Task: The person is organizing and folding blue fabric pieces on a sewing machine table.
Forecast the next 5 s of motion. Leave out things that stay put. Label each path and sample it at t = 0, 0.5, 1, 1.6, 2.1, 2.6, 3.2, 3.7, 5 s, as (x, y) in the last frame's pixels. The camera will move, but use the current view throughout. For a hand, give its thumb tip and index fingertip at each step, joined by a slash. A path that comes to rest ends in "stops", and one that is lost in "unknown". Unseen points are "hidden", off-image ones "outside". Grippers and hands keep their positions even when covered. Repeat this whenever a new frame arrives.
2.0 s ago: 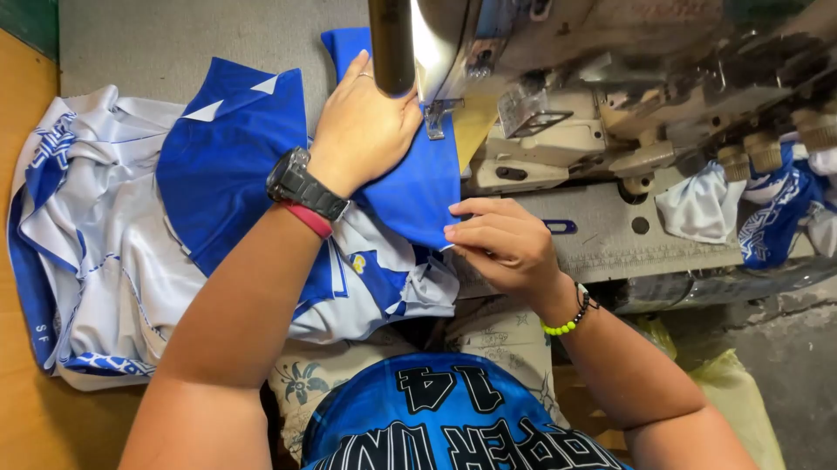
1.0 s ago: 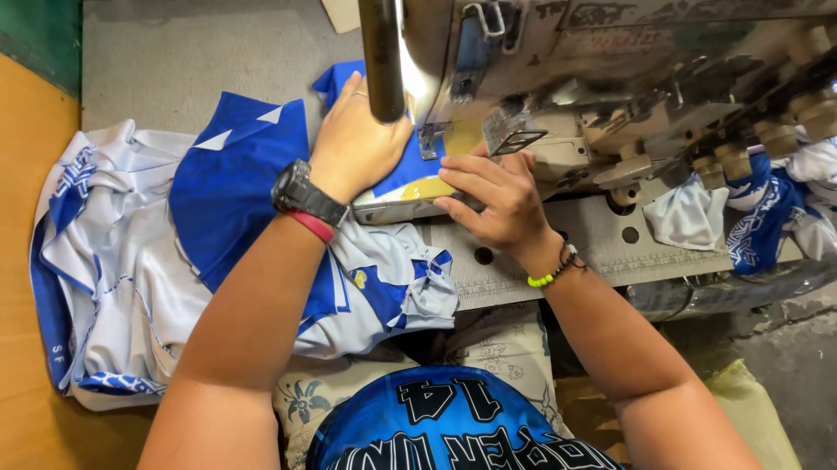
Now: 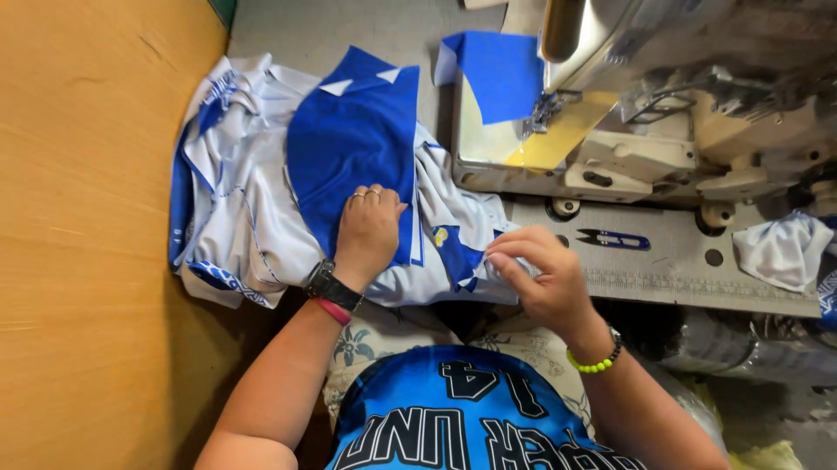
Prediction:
blue fabric sleeve piece: (353, 146) (375, 166) (492, 232) (569, 291) (558, 299) (537, 327) (531, 288) (522, 267) (510, 226)
left hand: (407, 203)/(392, 209) (384, 72)/(383, 74) (497, 208)/(502, 202) (565, 279)/(560, 256) (579, 278)/(588, 276) (573, 310)/(578, 278) (581, 267)/(575, 252) (581, 230)/(571, 230) (533, 177)/(540, 154)
right hand: (489, 258)/(486, 258) (470, 264)/(470, 252) (493, 276)/(502, 206) (583, 278)/(585, 271) (569, 301)/(579, 265) (571, 312)/(568, 290) (555, 270)/(555, 257) (513, 293)/(508, 287) (541, 177)/(555, 156)

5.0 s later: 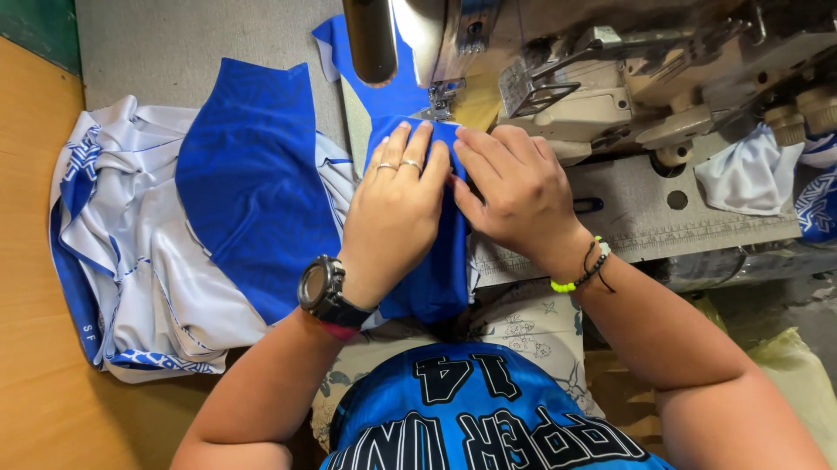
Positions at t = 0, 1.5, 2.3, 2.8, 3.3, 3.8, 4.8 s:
blue fabric sleeve piece: (429, 235) (410, 196) (297, 247) (408, 267) (388, 271) (613, 352) (421, 223)
left hand: (441, 172)/(442, 143) (448, 308)/(456, 306) (229, 264)/(253, 252) (395, 333)/(394, 285) (500, 306)/(482, 291) outside/(599, 446) (378, 147)/(383, 138)
right hand: (448, 173)/(459, 143) (500, 210)/(456, 208) (355, 312)/(332, 212) (444, 238)/(474, 200) (511, 262)/(537, 173) (539, 290)/(586, 237) (461, 358)/(442, 359)

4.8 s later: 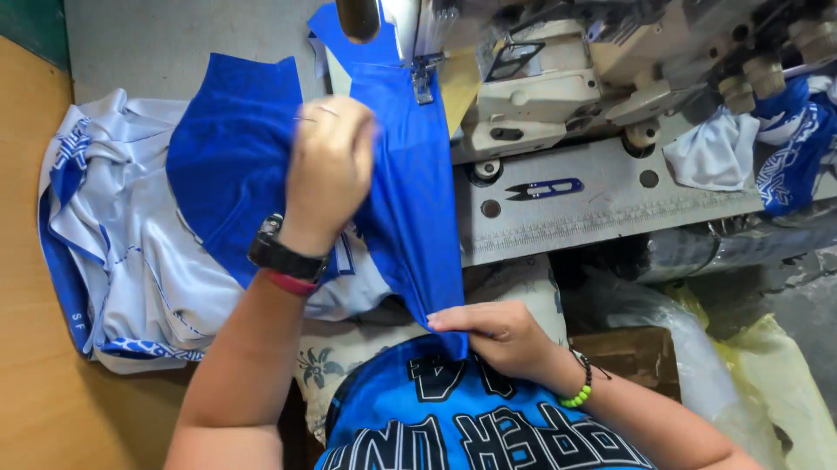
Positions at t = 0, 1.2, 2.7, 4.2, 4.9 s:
blue fabric sleeve piece: (412, 196) (400, 144) (378, 104) (400, 109) (359, 53)
left hand: (369, 123)/(374, 114) (389, 51)/(368, 33) (424, 184)/(416, 182) (393, 51)/(388, 71) (325, 188)/(309, 194)
right hand: (454, 327)/(435, 328) (446, 215)/(429, 213) (447, 164)/(442, 159) (437, 144)/(432, 132) (505, 224)/(503, 218)

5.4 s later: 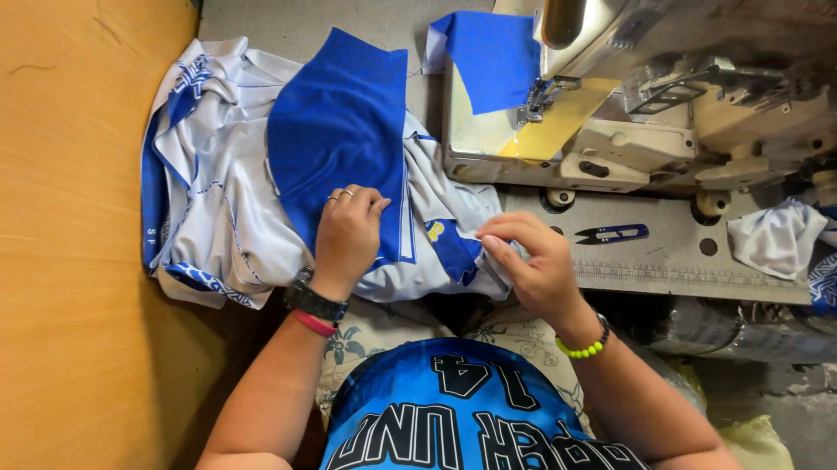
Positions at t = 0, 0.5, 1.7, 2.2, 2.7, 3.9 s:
blue fabric sleeve piece: (337, 137) (337, 145) (476, 275) (544, 283) (533, 303) (495, 239)
left hand: (390, 199)/(378, 206) (395, 202)/(390, 208) (527, 374)/(509, 359) (551, 276)/(545, 264) (561, 295)/(567, 287) (549, 163)/(534, 168)
right hand: (484, 238)/(476, 237) (464, 243)/(453, 245) (457, 214)/(451, 217) (579, 265)/(567, 263) (545, 309)/(559, 273) (508, 246)/(510, 245)

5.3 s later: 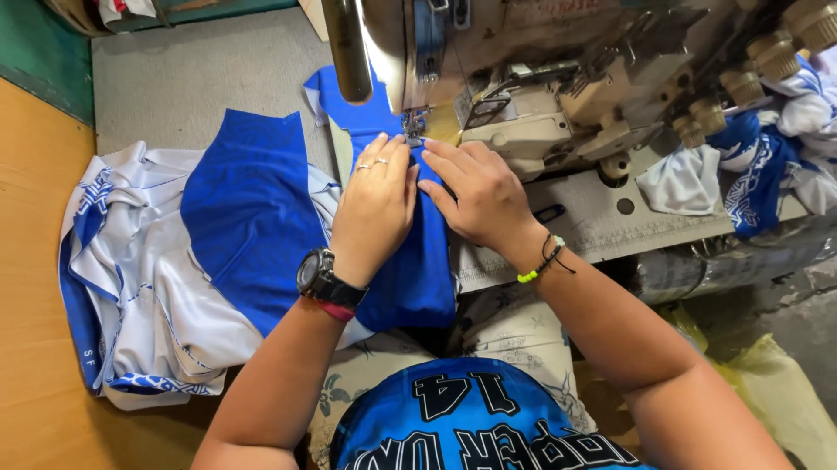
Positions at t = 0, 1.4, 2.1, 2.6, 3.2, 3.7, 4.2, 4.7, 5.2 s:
blue fabric sleeve piece: (416, 248) (362, 207) (359, 284) (417, 232) (391, 248) (413, 283) (425, 246) (399, 223) (412, 223)
left hand: (416, 166)/(409, 146) (240, 269)/(243, 252) (399, 289)/(394, 256) (495, 265)/(462, 222) (501, 232)/(485, 233) (446, 289)/(438, 280) (421, 395)/(423, 381) (364, 161)/(371, 154) (391, 156)/(392, 138)
right hand: (424, 180)/(423, 151) (407, 234)/(409, 225) (433, 227)/(437, 221) (490, 225)/(478, 199) (598, 215)/(634, 160) (443, 188)/(449, 168) (460, 235)/(494, 221) (462, 348)/(434, 347) (470, 336)/(443, 339)

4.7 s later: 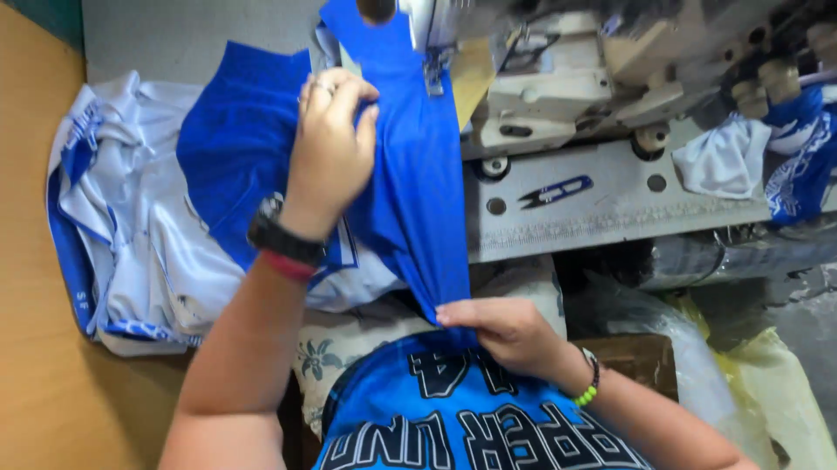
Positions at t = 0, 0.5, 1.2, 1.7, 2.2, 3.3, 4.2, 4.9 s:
blue fabric sleeve piece: (416, 189) (430, 193) (411, 152) (392, 112) (385, 84) (413, 130) (400, 91) (382, 40)
left hand: (382, 117)/(391, 108) (411, 114)/(414, 93) (403, 37)/(387, 50) unknown
right hand: (472, 326)/(443, 323) (482, 314)/(454, 316) (456, 212)/(436, 207) (445, 130)/(437, 123) (442, 120)/(432, 111) (451, 171)/(446, 171) (442, 141)/(446, 112) (506, 204)/(501, 203)

